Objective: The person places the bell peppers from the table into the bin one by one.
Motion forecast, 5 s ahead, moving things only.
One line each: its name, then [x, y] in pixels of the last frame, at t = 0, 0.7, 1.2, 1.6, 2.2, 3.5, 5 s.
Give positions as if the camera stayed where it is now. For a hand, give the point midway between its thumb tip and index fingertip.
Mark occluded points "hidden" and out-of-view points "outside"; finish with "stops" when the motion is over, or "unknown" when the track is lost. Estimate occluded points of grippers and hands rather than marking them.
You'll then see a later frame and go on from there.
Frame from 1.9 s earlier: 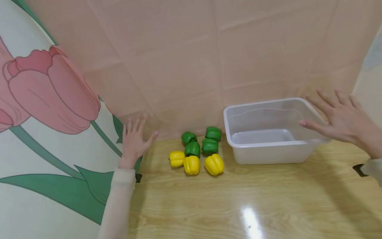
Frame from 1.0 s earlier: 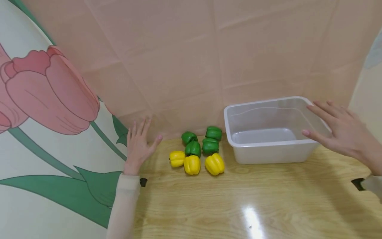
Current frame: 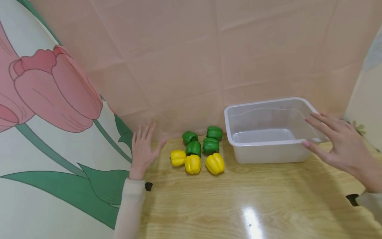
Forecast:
left hand: [167, 132] [170, 136] [173, 139] [177, 142] [182, 148] [189, 155] [191, 157]
right hand: [313, 131] [310, 141] [308, 144] [310, 145] [310, 143] stops

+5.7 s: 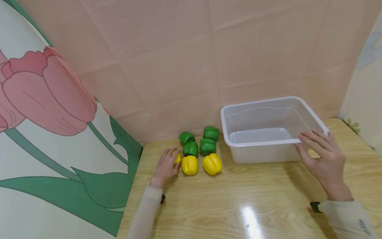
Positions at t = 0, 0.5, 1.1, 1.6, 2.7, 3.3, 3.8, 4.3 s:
yellow bell pepper: [177, 158] [177, 155] [177, 152] [178, 149] [184, 145] [185, 142] [187, 138] [190, 135]
left hand: [187, 157] [186, 155] [186, 152] [188, 151] [195, 146] [196, 144] [198, 139] [201, 136]

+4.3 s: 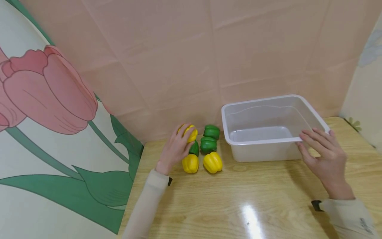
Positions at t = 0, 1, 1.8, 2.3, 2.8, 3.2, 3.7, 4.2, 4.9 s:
yellow bell pepper: [190, 133] [197, 128] [201, 123] [203, 119] [210, 116] [215, 114] [220, 112] [229, 110] [235, 105]
left hand: [201, 135] [207, 129] [211, 125] [213, 120] [220, 116] [225, 115] [231, 113] [240, 111] [246, 105]

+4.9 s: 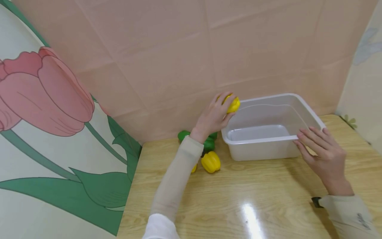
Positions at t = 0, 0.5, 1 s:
yellow bell pepper: [232, 104] [238, 102] [242, 103]
left hand: [243, 104] [249, 102] [254, 102]

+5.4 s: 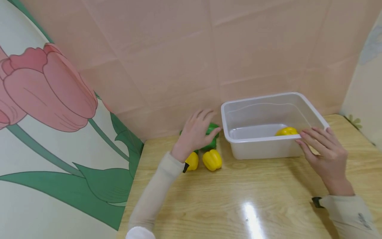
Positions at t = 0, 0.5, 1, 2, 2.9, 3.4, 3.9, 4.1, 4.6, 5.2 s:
left hand: [226, 121] [219, 125] [211, 129] [204, 139] [202, 150] [203, 153] [203, 158] stops

